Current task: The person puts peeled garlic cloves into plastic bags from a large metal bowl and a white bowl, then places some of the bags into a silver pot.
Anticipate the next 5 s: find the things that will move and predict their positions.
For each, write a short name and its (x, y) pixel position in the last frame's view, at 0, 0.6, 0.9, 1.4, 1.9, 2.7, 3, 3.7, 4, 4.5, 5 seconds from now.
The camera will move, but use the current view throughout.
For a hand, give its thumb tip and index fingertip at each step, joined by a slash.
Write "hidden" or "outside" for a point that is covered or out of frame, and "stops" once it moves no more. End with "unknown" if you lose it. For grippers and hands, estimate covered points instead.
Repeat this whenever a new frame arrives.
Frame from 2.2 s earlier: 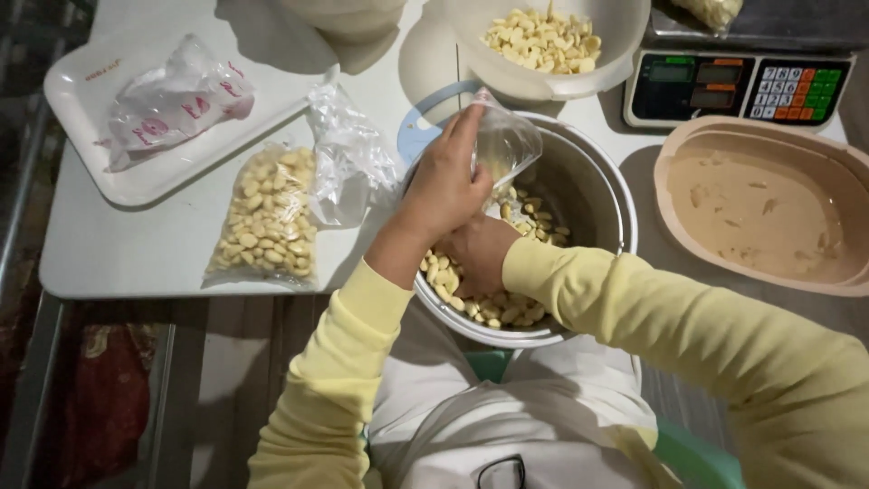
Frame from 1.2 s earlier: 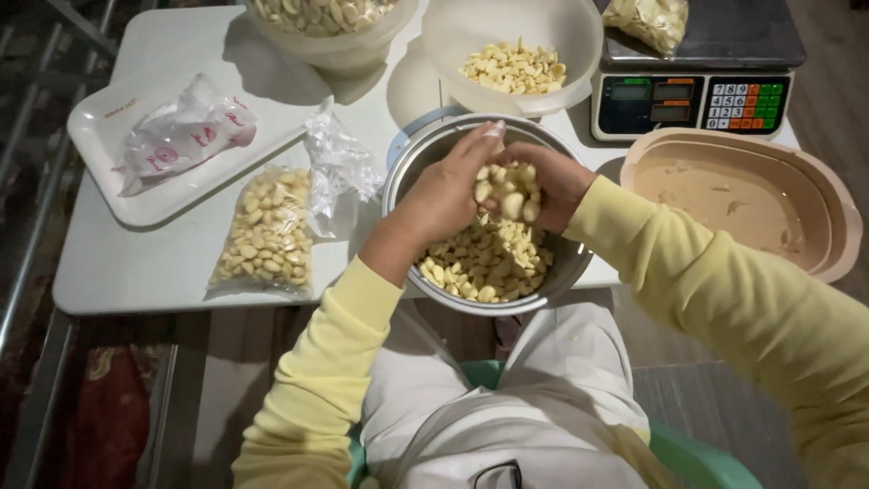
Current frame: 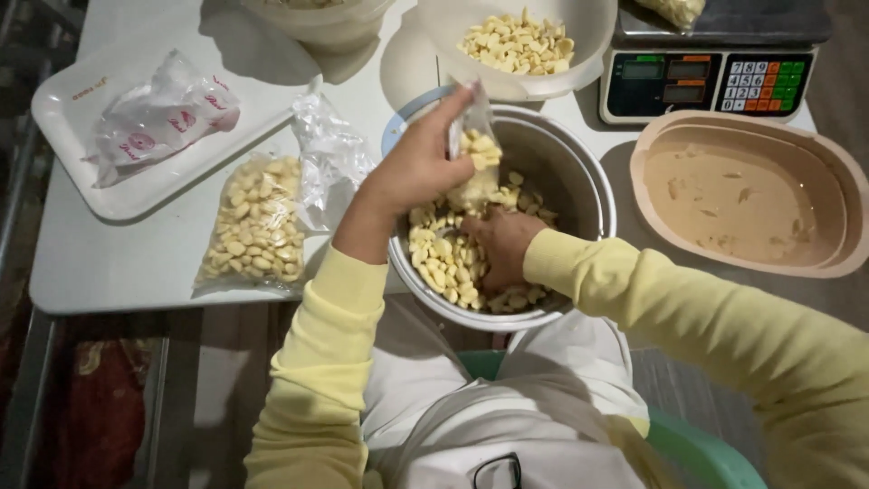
clear plastic bag: (474, 152) (485, 164) (485, 167) (484, 170) (514, 137) (481, 144) (484, 144) (475, 154) (475, 158) (476, 156) (474, 149)
handful of peeled garlic cloves: hidden (512, 162) (502, 153) hidden hidden (447, 244) (526, 183) hidden hidden hidden (493, 226)
left hand: (467, 158)/(475, 75) (483, 186)/(499, 111) (500, 191)/(506, 113) (473, 186)/(491, 109) (498, 149)/(524, 60) (471, 153)/(491, 79) (479, 172)/(499, 97) (464, 178)/(473, 92) (462, 167)/(468, 85) (466, 162)/(474, 84) (470, 175)/(480, 95)
right hand: (488, 284)/(466, 226) (495, 130)/(505, 151) (506, 131)/(485, 137) (523, 155)/(503, 124) (478, 324)/(414, 269) (455, 270)/(438, 244) (498, 153)/(486, 162) (513, 112)/(479, 113) (515, 165)/(494, 161) (497, 297)/(478, 226) (482, 253)/(461, 222)

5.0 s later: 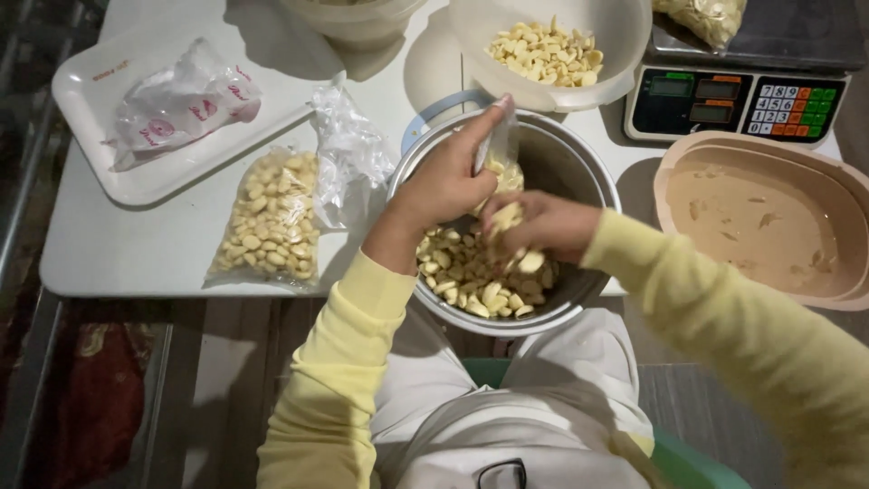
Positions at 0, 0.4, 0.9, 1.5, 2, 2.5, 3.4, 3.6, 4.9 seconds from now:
clear plastic bag: (501, 156) (508, 177) (510, 168) (507, 174) (503, 159) (510, 163) (518, 156) (523, 169) (513, 166)
handful of peeled garlic cloves: (513, 235) (545, 165) (541, 159) hidden hidden (492, 269) (541, 164) (535, 178) hidden
left hand: (495, 183)/(512, 102) (506, 206)/(536, 119) (505, 195)/(524, 113) (500, 184)/(505, 93) (507, 163)/(506, 83) (505, 169)/(508, 87) (519, 196)/(531, 100) (518, 197)/(539, 110) (510, 192)/(521, 97)
right hand: (501, 262)/(480, 228) (530, 118)/(519, 145) (545, 102)/(516, 121) (556, 103)/(517, 119) (470, 308)/(428, 271) (506, 286)/(472, 267) (540, 133)/(514, 135) (535, 151)/(511, 148) (516, 170)/(518, 168)

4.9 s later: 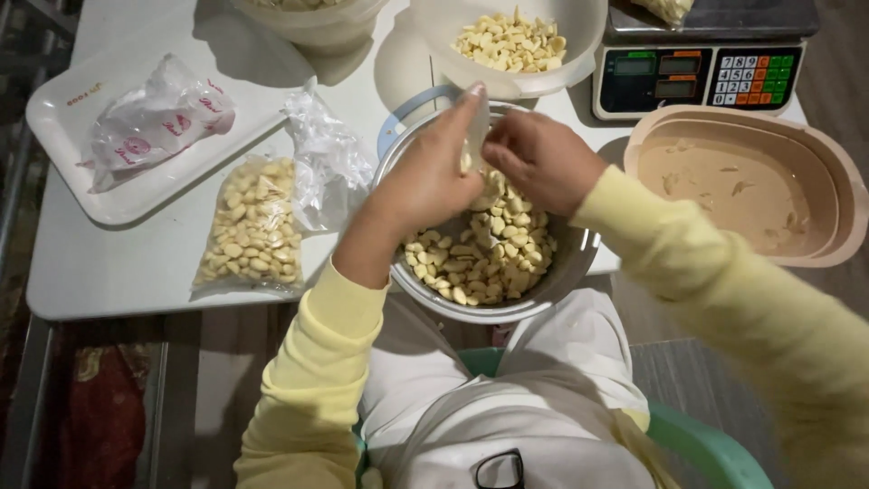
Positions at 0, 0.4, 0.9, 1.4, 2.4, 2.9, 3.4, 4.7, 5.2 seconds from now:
clear plastic bag: (478, 152) (471, 151) (476, 156) (501, 118) (532, 91) (509, 113) (490, 159) (501, 131) (504, 115)
handful of peeled garlic cloves: hidden hidden hidden hidden hidden (488, 240) (462, 144) hidden hidden
left hand: (476, 177)/(477, 84) (451, 162)/(450, 103) (487, 121)/(440, 107) (433, 73)/(462, 66) (516, 262)/(534, 223) (486, 259)/(506, 253) (488, 144)/(496, 124) (497, 101)/(500, 104) (479, 294)/(441, 257)
right hand: (482, 156)/(484, 154) (506, 144)/(484, 144) (499, 122)/(495, 97) (585, 82)/(540, 36) (584, 53)/(571, 4) (545, 93)/(520, 33) (510, 136)/(479, 78) (503, 87)/(509, 36) (564, 60)/(571, 34)

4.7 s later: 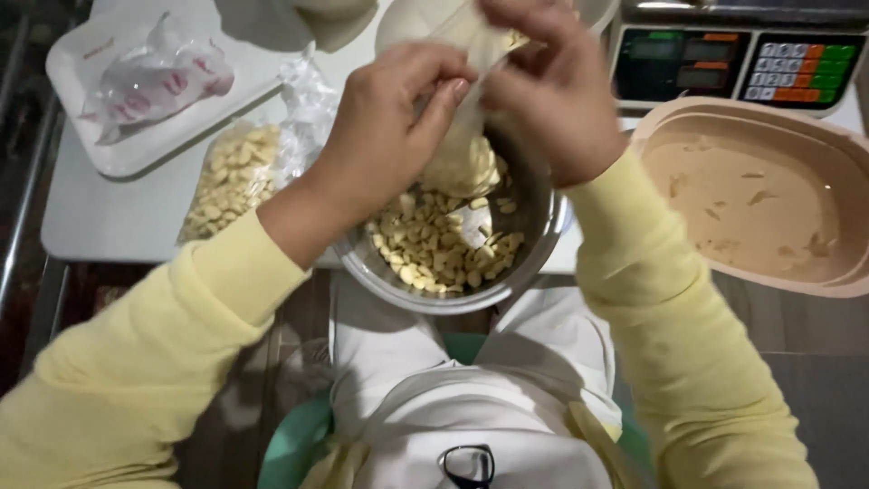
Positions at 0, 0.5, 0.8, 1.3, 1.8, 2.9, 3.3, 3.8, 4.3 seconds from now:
clear plastic bag: (464, 122) (473, 104) (475, 109) (455, 116) (449, 157) (474, 139) (476, 145) (464, 140) (470, 139)
handful of peeled garlic cloves: hidden hidden hidden (425, 163) (434, 93) hidden hidden hidden hidden
left hand: (458, 90)/(463, 92) (456, 287)/(427, 244) (429, 244)/(435, 242) (448, 188)/(451, 179) (463, 69)/(444, 66) (464, 111)/(464, 93) (451, 121)/(457, 118) (430, 88)/(432, 88) (442, 114)/(431, 92)
right hand: (471, 73)/(480, 16) (541, 46)/(548, 17) (535, 66)/(522, 13) (478, 126)/(455, 41) (474, 130)/(456, 47) (509, 131)/(493, 39) (529, 125)/(509, 42) (524, 125)/(503, 40) (520, 125)/(499, 38)

